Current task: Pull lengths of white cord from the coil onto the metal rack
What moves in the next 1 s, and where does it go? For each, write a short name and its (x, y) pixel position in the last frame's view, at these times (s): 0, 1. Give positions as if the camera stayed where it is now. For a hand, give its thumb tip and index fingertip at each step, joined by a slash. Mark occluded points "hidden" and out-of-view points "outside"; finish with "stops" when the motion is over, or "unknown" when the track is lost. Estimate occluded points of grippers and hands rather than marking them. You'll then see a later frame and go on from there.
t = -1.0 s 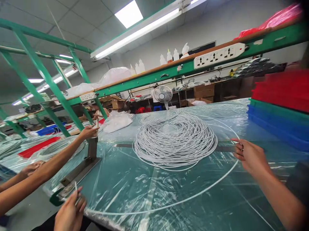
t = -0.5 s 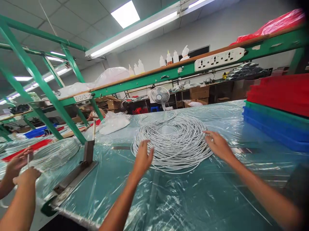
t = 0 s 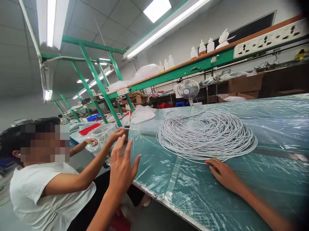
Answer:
left hand: (140, 151)/(135, 139) outside

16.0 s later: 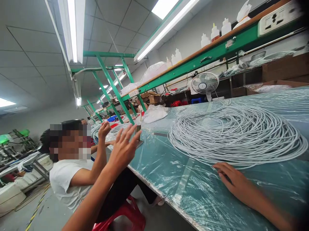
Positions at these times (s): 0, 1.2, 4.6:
left hand: (135, 140)/(142, 132) outside unknown
right hand: (217, 172)/(212, 169) (217, 171)/(211, 166) (211, 164)/(217, 179)

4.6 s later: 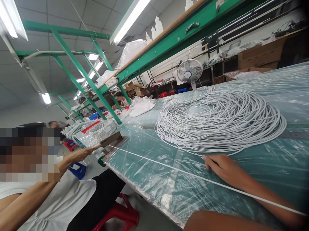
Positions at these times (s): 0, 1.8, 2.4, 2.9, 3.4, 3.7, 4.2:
white cord length: hidden hidden hidden (84, 165) (214, 176) (271, 192) (264, 184)
right hand: (201, 156)/(208, 171) (264, 67)/(260, 60) (209, 161)/(203, 158) (214, 158)/(207, 157) (213, 157)/(207, 155) (209, 158)/(206, 154) (213, 159)/(207, 155)

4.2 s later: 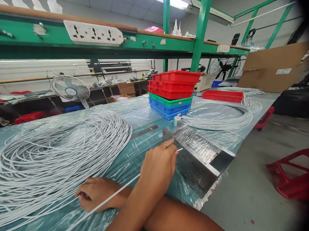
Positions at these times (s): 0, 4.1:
white cord length: (101, 205) (125, 179)
right hand: (81, 201)/(76, 200) (108, 144)/(104, 150)

